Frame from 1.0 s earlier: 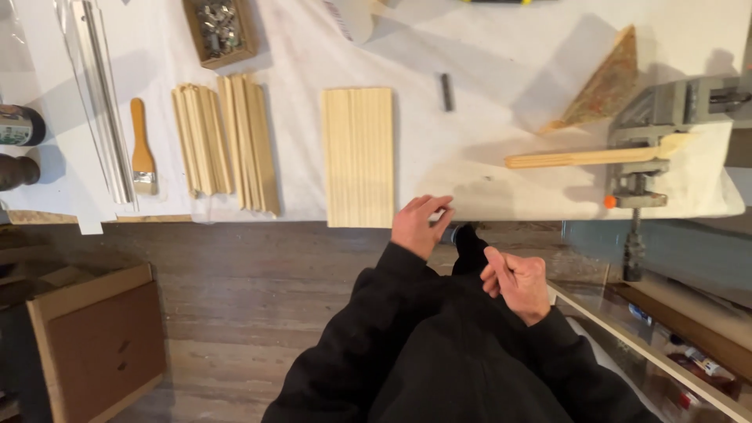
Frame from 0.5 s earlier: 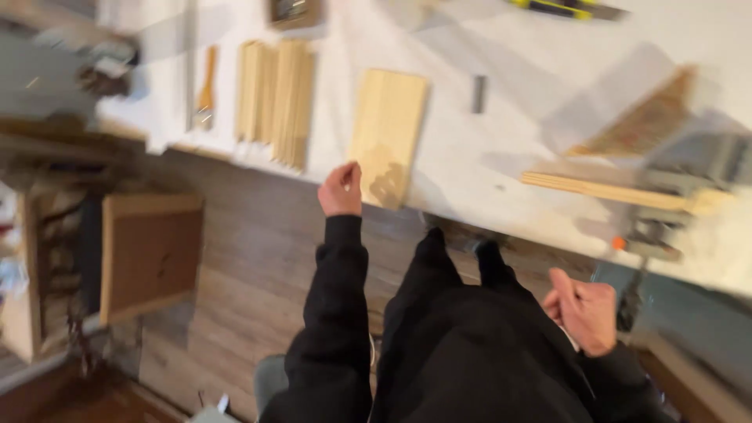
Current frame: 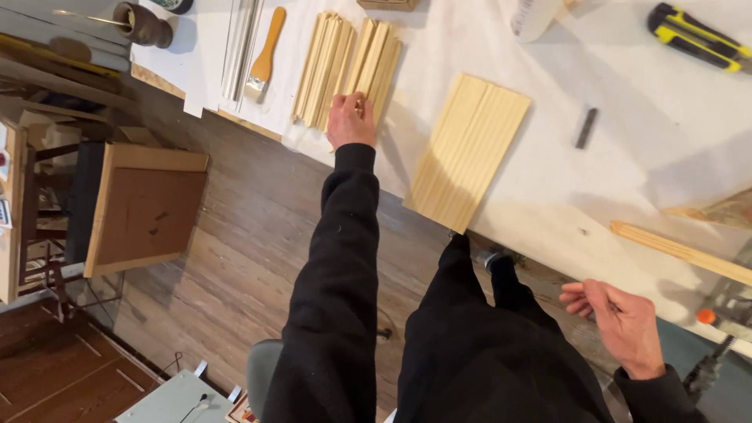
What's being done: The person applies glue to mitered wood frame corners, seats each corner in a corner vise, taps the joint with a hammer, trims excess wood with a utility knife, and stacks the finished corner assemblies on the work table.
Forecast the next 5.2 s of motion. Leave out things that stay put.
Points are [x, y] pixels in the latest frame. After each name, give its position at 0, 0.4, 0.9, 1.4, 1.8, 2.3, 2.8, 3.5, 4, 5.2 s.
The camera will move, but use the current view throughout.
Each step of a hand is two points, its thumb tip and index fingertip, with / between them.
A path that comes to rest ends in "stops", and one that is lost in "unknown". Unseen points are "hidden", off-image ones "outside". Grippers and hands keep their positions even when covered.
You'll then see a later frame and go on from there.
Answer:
pair of thin mitered wood strips: hidden hidden [299, 85] [290, 58] [428, 149] [542, 207] [590, 268] [585, 284] [575, 282] [521, 215]
left hand: [369, 101]/[362, 98] [360, 90]/[356, 89] [302, 78]/[292, 73] [297, 61]/[292, 73] [420, 156]/[421, 138] [515, 217]/[538, 180] [554, 281]/[589, 243] [574, 303]/[595, 261] [568, 292]/[596, 261] [520, 224]/[527, 199]
right hand: [587, 282]/[567, 286] [499, 226]/[488, 233] [450, 195]/[444, 199] [457, 198]/[452, 200] [479, 115]/[483, 92] [608, 200]/[626, 168] [638, 250]/[660, 225] [643, 259]/[656, 235] [628, 258]/[639, 233] [626, 259]/[631, 245]

